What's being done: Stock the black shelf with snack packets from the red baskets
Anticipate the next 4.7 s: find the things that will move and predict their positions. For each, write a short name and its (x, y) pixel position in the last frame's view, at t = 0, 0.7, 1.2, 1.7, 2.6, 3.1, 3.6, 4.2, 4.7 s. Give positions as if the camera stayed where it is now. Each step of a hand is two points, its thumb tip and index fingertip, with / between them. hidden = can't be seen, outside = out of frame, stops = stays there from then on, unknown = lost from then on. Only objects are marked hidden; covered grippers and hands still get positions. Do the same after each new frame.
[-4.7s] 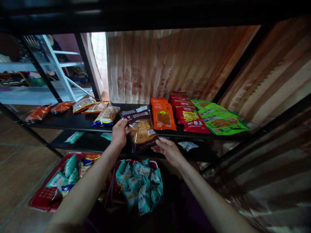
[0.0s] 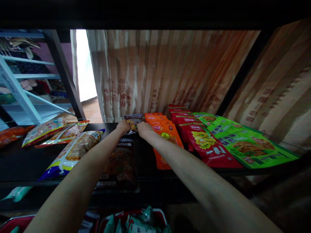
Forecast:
brown potato chip packet with checkered top: (119, 163) (119, 163) (119, 163) (119, 163) (119, 163) (112, 165) (109, 204) outside hidden
left hand: (129, 127)/(127, 124) (130, 126)/(129, 122) (130, 126)/(129, 124) (130, 126)/(128, 125) (124, 135)/(124, 131) (120, 170)/(116, 155) (103, 204)/(90, 176) outside outside
right hand: (140, 129)/(138, 129) (136, 128)/(135, 125) (136, 130)/(136, 129) (135, 131)/(135, 128) (131, 137)/(133, 136) (123, 156)/(127, 146) (132, 183)/(134, 173) (155, 225)/(156, 212) outside

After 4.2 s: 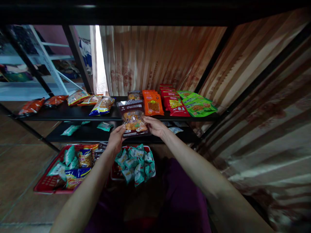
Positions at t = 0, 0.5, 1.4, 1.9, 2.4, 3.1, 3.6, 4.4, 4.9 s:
brown potato chip packet with checkered top: (133, 118) (130, 120) (132, 126) (132, 122) (133, 120) (132, 124) (130, 124) (126, 120) (128, 123)
left hand: (127, 126)/(126, 126) (123, 126)/(123, 127) (126, 114)/(126, 115) (124, 122)/(125, 122) (123, 128)/(125, 127) (122, 125)/(124, 128) (118, 129)/(122, 132) (115, 126)/(118, 128) (120, 130)/(123, 131)
right hand: (142, 120)/(142, 118) (143, 132)/(141, 125) (141, 117)/(143, 117) (140, 112)/(142, 111) (142, 109)/(143, 109) (142, 112)/(143, 112) (139, 111)/(140, 111) (137, 127)/(138, 127) (144, 126)/(143, 129)

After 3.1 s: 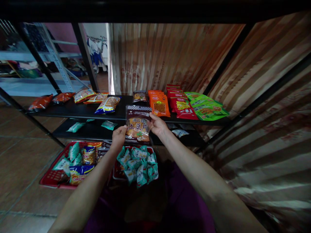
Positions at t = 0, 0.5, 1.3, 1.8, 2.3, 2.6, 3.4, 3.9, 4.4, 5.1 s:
brown potato chip packet with checkered top: (138, 125) (136, 124) (131, 120) (133, 123) (135, 122) (135, 126) (135, 130) (132, 133) (135, 135) (137, 140)
left hand: (128, 126)/(130, 128) (123, 129)/(127, 133) (120, 126)/(124, 128) (125, 130)/(128, 132) (129, 127)/(127, 122) (131, 121)/(129, 118) (120, 125)/(130, 124) (118, 127)/(126, 125) (121, 129)/(131, 127) (126, 129)/(135, 130)
right hand: (148, 113)/(150, 113) (145, 111)/(146, 112) (143, 128)/(144, 129) (150, 127)/(149, 130) (153, 128)/(151, 130) (145, 138)/(140, 137) (137, 153)/(134, 149) (152, 135)/(152, 136) (156, 140)/(156, 140) (152, 140)/(150, 140)

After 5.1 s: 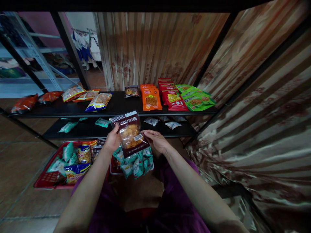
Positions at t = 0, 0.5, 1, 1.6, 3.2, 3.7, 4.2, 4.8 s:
brown potato chip packet with checkered top: (130, 134) (133, 137) (131, 136) (131, 135) (128, 135) (133, 132) (136, 130) (137, 126)
left hand: (118, 124)/(127, 124) (122, 126)/(129, 127) (121, 126)/(126, 125) (120, 128)/(126, 127) (121, 128)/(126, 126) (127, 130)/(128, 130) (128, 135)/(125, 127) (130, 141)/(131, 135)
right hand: (144, 133)/(142, 133) (142, 129)/(143, 129) (142, 129)/(142, 130) (143, 128)/(142, 130) (127, 156)/(129, 134) (134, 144)/(135, 130) (142, 141)/(139, 128) (146, 135)/(141, 125)

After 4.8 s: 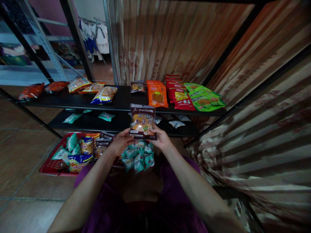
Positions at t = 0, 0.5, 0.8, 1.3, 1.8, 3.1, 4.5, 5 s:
brown potato chip packet with checkered top: (142, 122) (139, 117) (137, 117) (136, 112) (137, 106) (138, 94) stops
left hand: (135, 136)/(136, 130) (132, 134)/(133, 125) (130, 120)/(130, 119) (128, 114)/(128, 116) (130, 107)/(130, 108) (131, 93)/(132, 93) (132, 92)/(133, 93) (132, 91)/(131, 89)
right hand: (151, 132)/(147, 121) (148, 128)/(147, 119) (146, 127)/(145, 118) (145, 121)/(144, 114) (145, 112)/(145, 111) (145, 96)/(144, 92) (140, 95)/(142, 90) (140, 93)/(141, 88)

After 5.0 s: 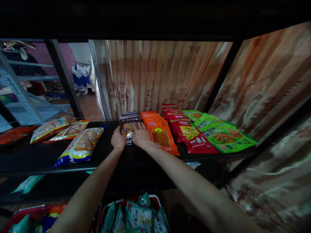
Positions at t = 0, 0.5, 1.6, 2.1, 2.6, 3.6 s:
left hand: (123, 131)/(120, 126) (124, 131)/(123, 127) (119, 154)/(122, 151) outside unknown
right hand: (133, 133)/(133, 125) (131, 131)/(131, 125) (125, 156)/(121, 152) outside outside outside

